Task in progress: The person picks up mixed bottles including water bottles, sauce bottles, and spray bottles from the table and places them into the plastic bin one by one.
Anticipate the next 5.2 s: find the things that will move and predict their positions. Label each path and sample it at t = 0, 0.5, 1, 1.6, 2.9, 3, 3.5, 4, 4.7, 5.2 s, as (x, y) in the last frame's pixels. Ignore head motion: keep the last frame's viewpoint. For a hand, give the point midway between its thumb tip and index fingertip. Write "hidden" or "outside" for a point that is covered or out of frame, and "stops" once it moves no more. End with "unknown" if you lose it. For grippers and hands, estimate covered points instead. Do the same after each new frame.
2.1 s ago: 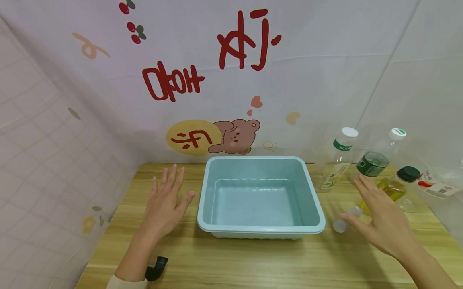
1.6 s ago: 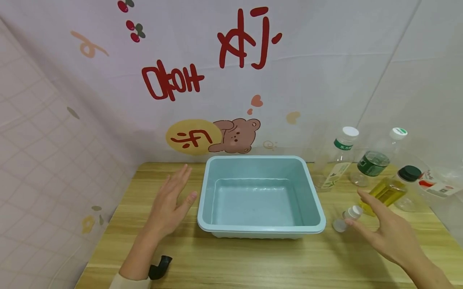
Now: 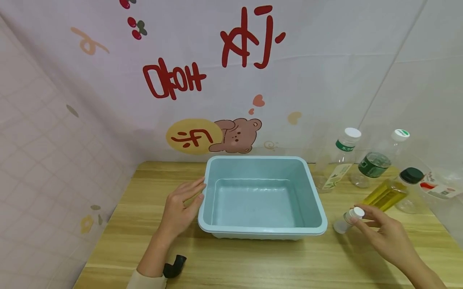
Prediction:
small clear bottle with white cap: (349, 221) (356, 216) (360, 201) (357, 180) (306, 148) (303, 147) (274, 145) (252, 148) (234, 160) (231, 175)
right hand: (355, 214) (365, 209) (371, 194) (370, 172) (315, 135) (310, 133) (279, 131) (252, 139) (231, 154) (229, 170)

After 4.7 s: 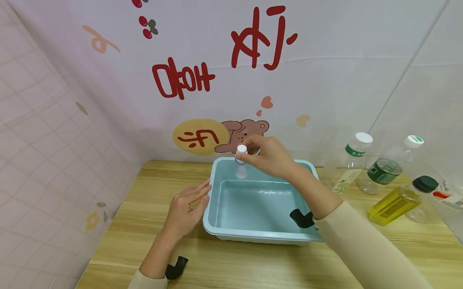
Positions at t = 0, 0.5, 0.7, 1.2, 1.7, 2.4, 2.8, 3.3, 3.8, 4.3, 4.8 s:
small clear bottle with white cap: (242, 162) (237, 177) (237, 182) (237, 186) (238, 188) stops
right hand: (239, 156) (235, 172) (236, 178) (236, 184) (237, 186) (239, 183) (238, 173) (257, 168) (289, 163) (320, 146) (343, 138)

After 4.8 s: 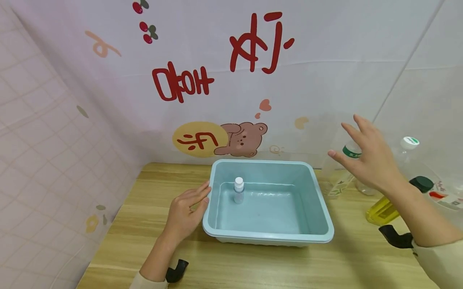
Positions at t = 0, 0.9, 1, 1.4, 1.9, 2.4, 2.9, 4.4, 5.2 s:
empty clear tea bottle with green neck band: (344, 169) (344, 166) (344, 166) (344, 166) (345, 163) (352, 154) (356, 146) (322, 134) (285, 159)
right hand: (339, 139) (357, 140) (355, 142) (355, 144) (358, 140) (371, 127) (375, 115) (339, 93) (285, 128)

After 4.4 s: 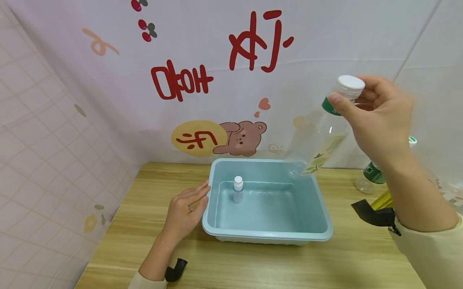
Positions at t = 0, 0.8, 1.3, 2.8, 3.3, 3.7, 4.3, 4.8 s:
empty clear tea bottle with green neck band: (321, 132) (285, 158) (272, 171) (265, 181) stops
right hand: (338, 92) (284, 127) (273, 148) (270, 153) (289, 145) (316, 144) (351, 170) (387, 180)

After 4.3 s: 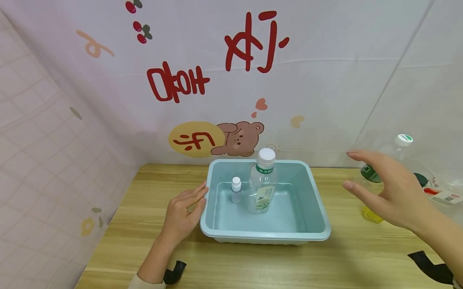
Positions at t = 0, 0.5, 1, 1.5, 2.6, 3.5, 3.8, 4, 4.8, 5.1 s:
bottle of yellow liquid with dark green cap: (378, 210) (378, 210) (378, 210) (391, 200) (391, 199) (394, 197) (394, 196) (393, 195) (385, 177) (378, 169)
right hand: (347, 169) (384, 179) (407, 175) (416, 177) (411, 183) (416, 179) (417, 176) (418, 175) (409, 150) (401, 141)

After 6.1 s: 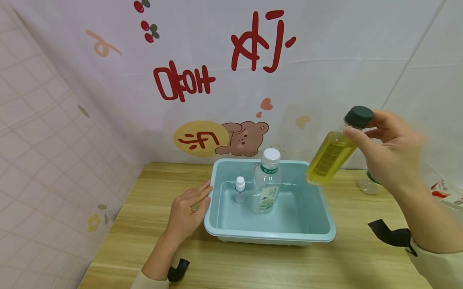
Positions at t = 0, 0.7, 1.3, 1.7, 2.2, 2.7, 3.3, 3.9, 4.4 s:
bottle of yellow liquid with dark green cap: (337, 149) (312, 166) (300, 178) (293, 181) (292, 184) stops
right hand: (352, 124) (322, 144) (306, 160) (300, 165) (298, 170) (296, 172) (296, 174) (303, 169) (322, 170)

